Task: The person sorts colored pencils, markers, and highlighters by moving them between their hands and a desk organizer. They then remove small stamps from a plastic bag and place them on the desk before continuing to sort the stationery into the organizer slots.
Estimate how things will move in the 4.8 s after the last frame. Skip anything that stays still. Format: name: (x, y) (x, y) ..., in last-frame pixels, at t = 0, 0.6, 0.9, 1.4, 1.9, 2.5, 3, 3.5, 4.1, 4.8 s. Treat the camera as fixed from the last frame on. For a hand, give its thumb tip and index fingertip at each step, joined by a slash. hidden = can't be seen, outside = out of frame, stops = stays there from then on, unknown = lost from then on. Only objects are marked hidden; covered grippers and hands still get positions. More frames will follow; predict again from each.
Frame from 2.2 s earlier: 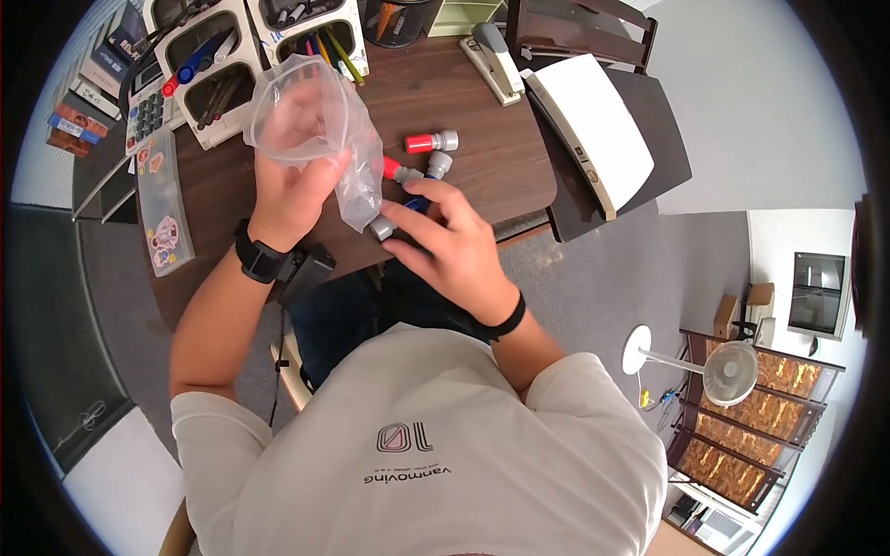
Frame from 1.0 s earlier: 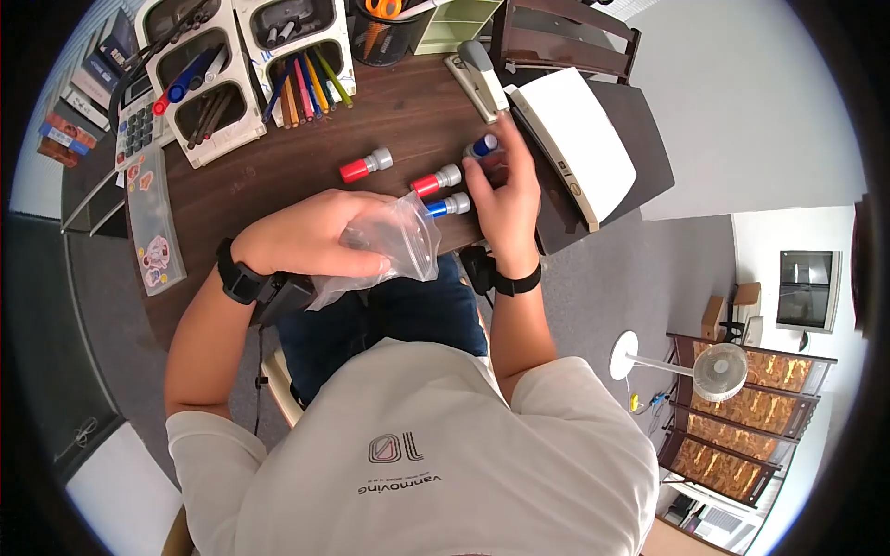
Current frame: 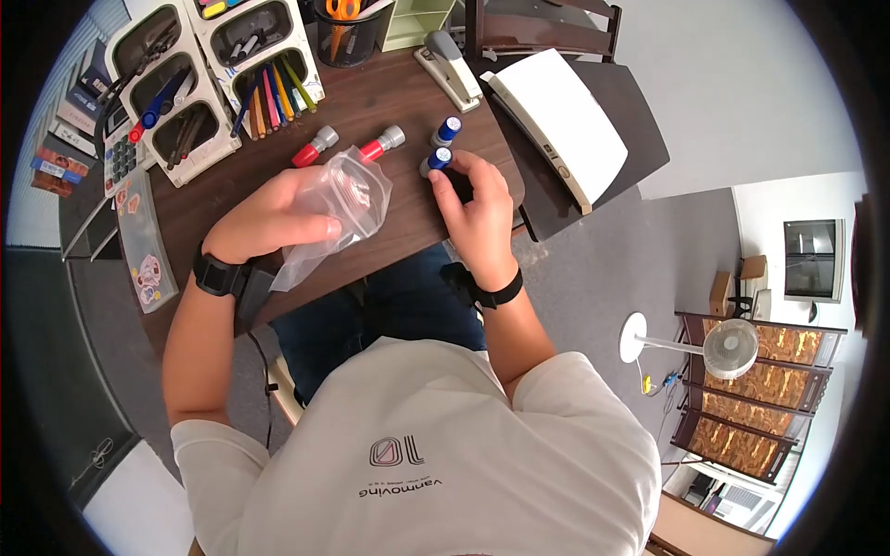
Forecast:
clear plastic zip bag: (338, 211) (333, 253) (340, 282) (358, 316) (357, 279) (328, 210) (355, 250) (345, 255) (328, 268) (325, 249)
red and gray stamp: (381, 143) (364, 166) (341, 158) (345, 156) (345, 156) (345, 156) (345, 156) (345, 156) (345, 156) (355, 220)
red and gray stamp: (314, 146) (314, 146) (314, 146) (317, 159) (368, 204) (404, 187) (484, 191) (373, 223) (299, 275) (285, 269)
left hand: (334, 232)/(360, 201) (334, 272)/(354, 259) (340, 297)/(360, 285) (349, 332)/(373, 313) (347, 310)/(378, 284) (321, 241)/(369, 189) (353, 296)/(391, 232) (354, 278)/(381, 223) (327, 290)/(360, 250) (326, 269)/(367, 223)
right hand: (437, 175)/(454, 155) (369, 185)/(364, 153) (342, 179)/(351, 145) (315, 214)/(305, 170) (375, 251)/(373, 223) (391, 199)/(400, 178) (469, 198)/(481, 167) (380, 236)/(385, 207) (350, 174)/(341, 127) (369, 227)/(381, 206)

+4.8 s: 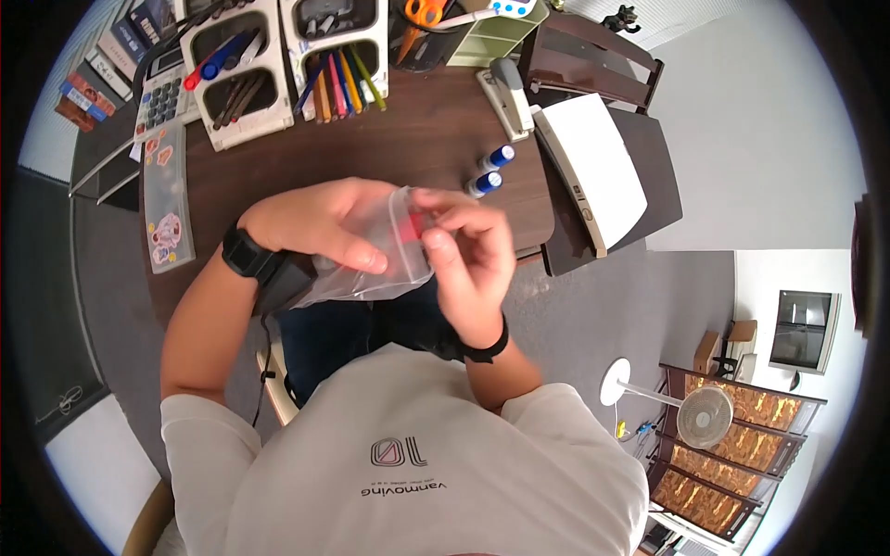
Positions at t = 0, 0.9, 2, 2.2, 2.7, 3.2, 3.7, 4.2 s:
clear plastic zip bag: (375, 250) (396, 194) (403, 189) (409, 193) (408, 192) (405, 202) (394, 217) (374, 228)
blue and gray stamp: (498, 158) (498, 158) (498, 158) (498, 158) (500, 163) (461, 181) (400, 188) (374, 192)
blue and gray stamp: (484, 183) (484, 183) (423, 194) (403, 192) (402, 205) (410, 217) (400, 233) hidden
red and gray stamp: (406, 227) (364, 189) (372, 189) (376, 191) (382, 189) (393, 204) hidden hidden
red and gray stamp: (331, 261) hidden hidden hidden (376, 239) (375, 246) (368, 253) (347, 263)
left hand: (378, 270)/(419, 232) (394, 230)/(398, 148) (404, 220)/(414, 146) (407, 227)/(418, 152) (403, 210)/(408, 146) (404, 210)/(413, 148) (400, 215)/(418, 147) (394, 215)/(415, 142)
right hand: (427, 238)/(443, 221) (471, 191)/(488, 168) (435, 214)/(454, 193) (441, 223)/(441, 189) (490, 172)/(512, 144) (456, 190)/(483, 168) (443, 184)/(454, 173) (385, 243)/(394, 197)

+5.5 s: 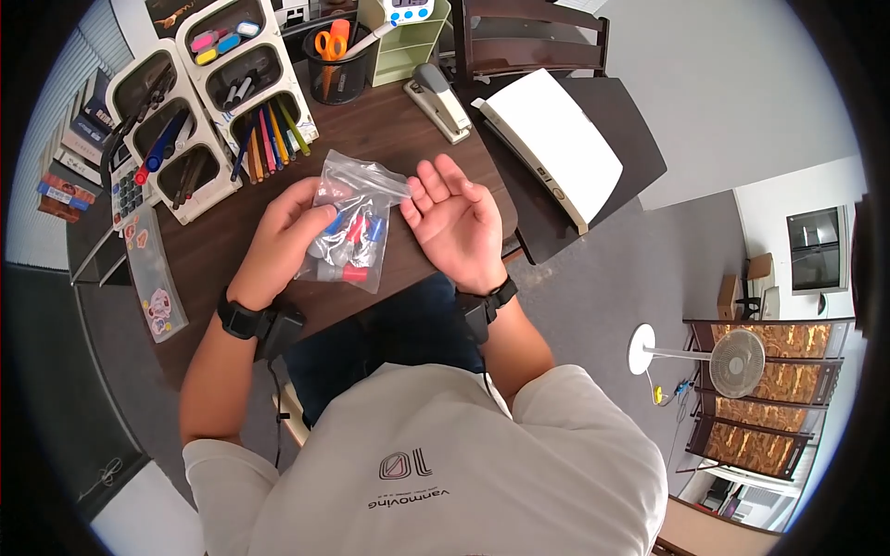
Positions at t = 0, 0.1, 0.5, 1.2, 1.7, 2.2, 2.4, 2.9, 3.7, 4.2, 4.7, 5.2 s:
clear plastic zip bag: (353, 222) (354, 223) (359, 230) (332, 232) (318, 228) (364, 240) (364, 244) (363, 253) (362, 259) (361, 273) (368, 264) (372, 241)
blue and gray stamp: (330, 234) (328, 234) (325, 249) (305, 259) (300, 258) (337, 263) (338, 267) (335, 272) (334, 280) (333, 287) (340, 280) (344, 263)
blue and gray stamp: (370, 239) (371, 239) (375, 256) (360, 246) (340, 246) (384, 263) (384, 268) (381, 273) (380, 277) (383, 282) (388, 278) (391, 264)
red and gray stamp: (350, 238) (350, 238) (349, 251) (332, 257) (318, 256) (360, 261) (361, 265) (358, 270) (358, 275) (358, 283) (364, 278) (369, 263)
red and gray stamp: (343, 272) (343, 273) (338, 282) (340, 280) (342, 276) (371, 293) (370, 296) (367, 303) (366, 309) (366, 318) (370, 312) (377, 290)
left hand: (331, 209)/(344, 192) (329, 210)/(345, 191) (345, 216)/(348, 194) (310, 195)/(317, 182) (279, 181)/(289, 178) (326, 198)/(333, 198) (328, 201)/(334, 202) (340, 211)/(343, 197) (344, 216)/(345, 208) (355, 228)/(354, 222) (347, 221)/(350, 216) (322, 198)/(329, 195)
right hand: (467, 183)/(440, 155) (455, 183)/(431, 155) (391, 208)/(376, 194) (359, 250)/(355, 233) (369, 243)/(365, 237) (398, 202)/(387, 203) (401, 194)/(393, 196) (383, 206)/(380, 206) (381, 213)/(380, 209) (369, 227)/(371, 224) (379, 219)/(380, 214) (416, 191)/(410, 189)

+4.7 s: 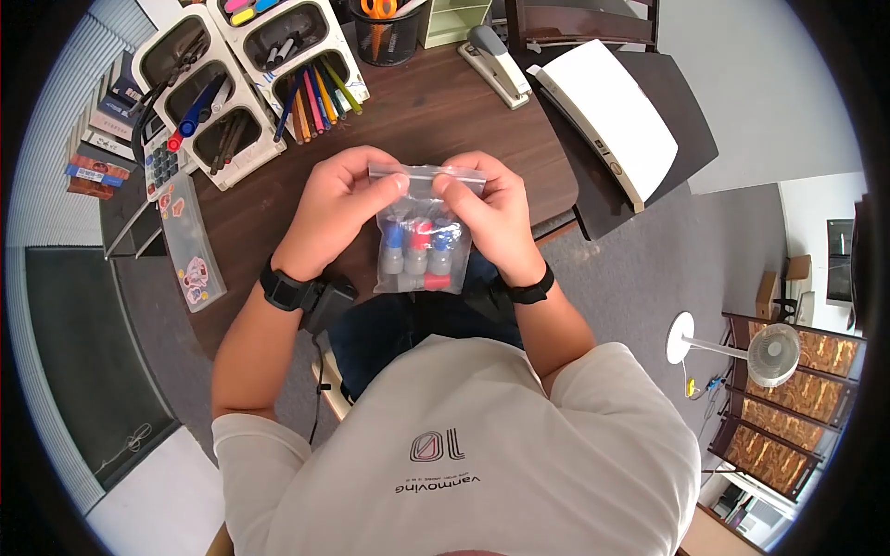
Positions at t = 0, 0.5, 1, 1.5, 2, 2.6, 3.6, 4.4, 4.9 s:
clear plastic zip bag: (423, 231) (427, 207) (419, 241) (425, 229) (479, 163) (449, 140) (453, 87) stops
blue and gray stamp: (394, 247) (399, 229) (390, 257) (395, 249) (449, 171) (424, 155) hidden (436, 99) (436, 99)
blue and gray stamp: (442, 246) (447, 232) (441, 247) (448, 245) (501, 186) (472, 135) (475, 93) stops
red and gray stamp: (417, 246) (423, 230) (415, 250) (422, 244) (476, 178) (452, 142) (457, 95) stops
red and gray stamp: (424, 282) (432, 259) (431, 282) (431, 279) (467, 213) hidden hidden (477, 118) (477, 118)
bunch of colored pencils: (314, 100) (314, 100) (314, 100) (314, 100) (314, 100) (314, 100) (317, 125) (284, 130) (344, 150)
lime green pencil: (342, 88) (342, 88) (342, 88) (342, 88) (342, 88) (342, 88) hidden (288, 116) (348, 141)
left hand: (402, 184)/(405, 180) (376, 160)/(383, 156) (407, 197)/(402, 192) (400, 188)/(401, 185) (353, 142)/(368, 139) (280, 118)/(345, 119) (282, 121)/(306, 143) (311, 124)/(329, 134) (360, 161)/(355, 147)
right hand: (438, 183)/(438, 178) (478, 155)/(471, 153) (437, 187)/(436, 181) (441, 182)/(438, 173) (536, 123)/(505, 114) (449, 198)/(431, 156) (325, 127)/(287, 111) (347, 253)/(319, 207) (323, 170)/(309, 103)

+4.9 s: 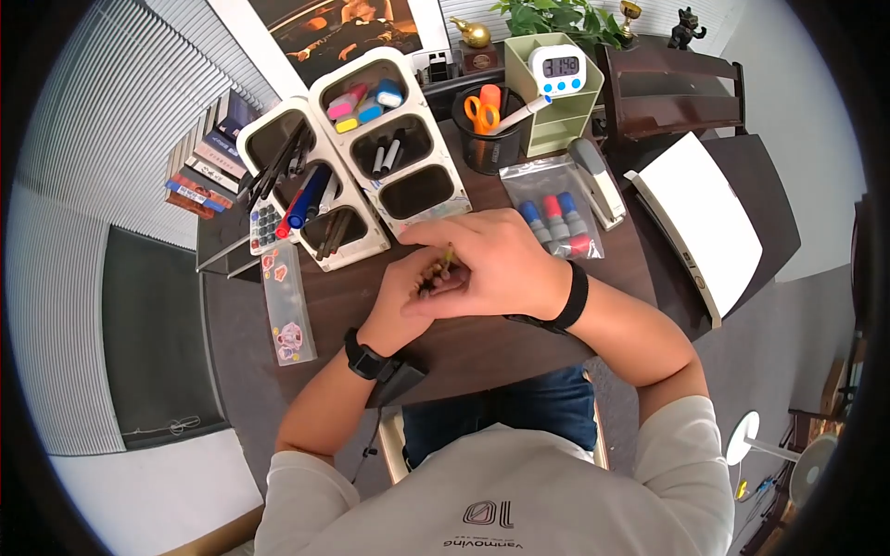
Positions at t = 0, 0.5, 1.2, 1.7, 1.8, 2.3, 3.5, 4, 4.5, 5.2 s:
bunch of colored pencils: (442, 270) (447, 230) (446, 220) (448, 230) (448, 230) (444, 230) (425, 231) (428, 222) (438, 218) (403, 225)
lime green pencil: (448, 259) (468, 229) (466, 221) (468, 230) (467, 231) (466, 233) (470, 229) (467, 229) (464, 232) (445, 231)
blue pencil: hidden hidden hidden hidden hidden hidden (463, 218) (464, 211) (465, 203) (423, 207)
dark blue pencil: hidden hidden hidden hidden hidden hidden hidden hidden (456, 197) (412, 207)
left hand: (456, 278)/(453, 262) (452, 269)/(456, 267) (437, 253)/(454, 279) (428, 250)/(467, 270) (426, 248)/(467, 270) (436, 258)/(463, 262) (411, 250)/(431, 233) (422, 248)/(437, 236) (429, 249)/(444, 245) (428, 258)/(434, 242)
right hand: (421, 297)/(412, 234) (431, 226)/(425, 234) (421, 243)/(405, 238) (424, 235)/(407, 258) (423, 236)/(406, 262) (421, 240)/(398, 263) (426, 236)/(418, 260) (425, 237)/(413, 260) (425, 232)/(413, 260) (420, 253)/(406, 254)

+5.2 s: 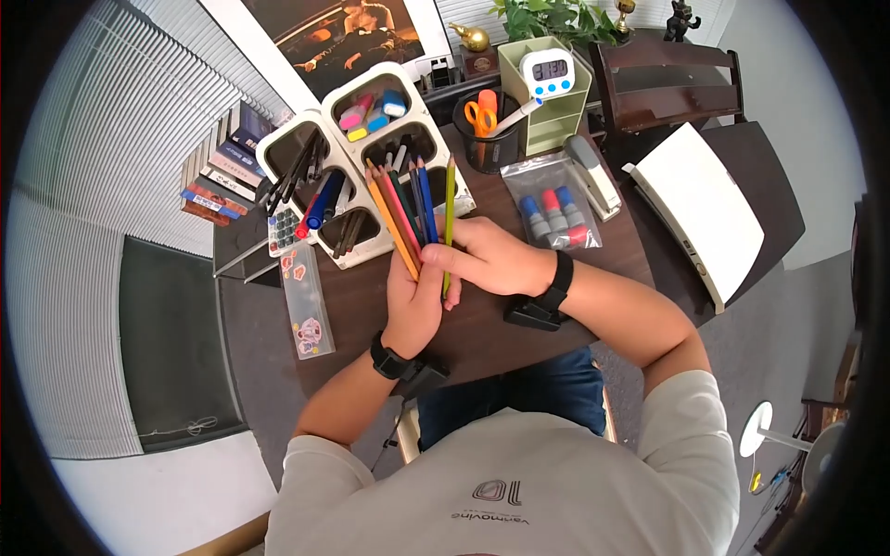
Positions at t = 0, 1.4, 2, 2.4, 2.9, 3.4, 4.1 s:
bunch of colored pencils: (412, 222) (376, 295) (378, 300) (376, 300) (380, 296) (376, 302) (372, 302)
lime green pencil: (449, 227) (410, 216) (402, 223) stops
blue pencil: (428, 206) (395, 288) (393, 296) (396, 294) (397, 288) (466, 257) hidden
dark blue pencil: (419, 206) (383, 293) (383, 299) (387, 298) (387, 294) (385, 301) (381, 300)
left hand: (435, 251)/(441, 237) (396, 312)/(406, 298) (394, 316)/(408, 302) (395, 314)/(409, 306) (406, 309)/(414, 297) (392, 309)/(409, 298) (394, 314)/(408, 300)
right hand: (427, 246)/(415, 248) (422, 251)/(425, 211) (398, 260)/(408, 213) (405, 261)/(412, 213) (436, 333)/(441, 314) (519, 280)/(510, 264) (421, 251)/(406, 228)

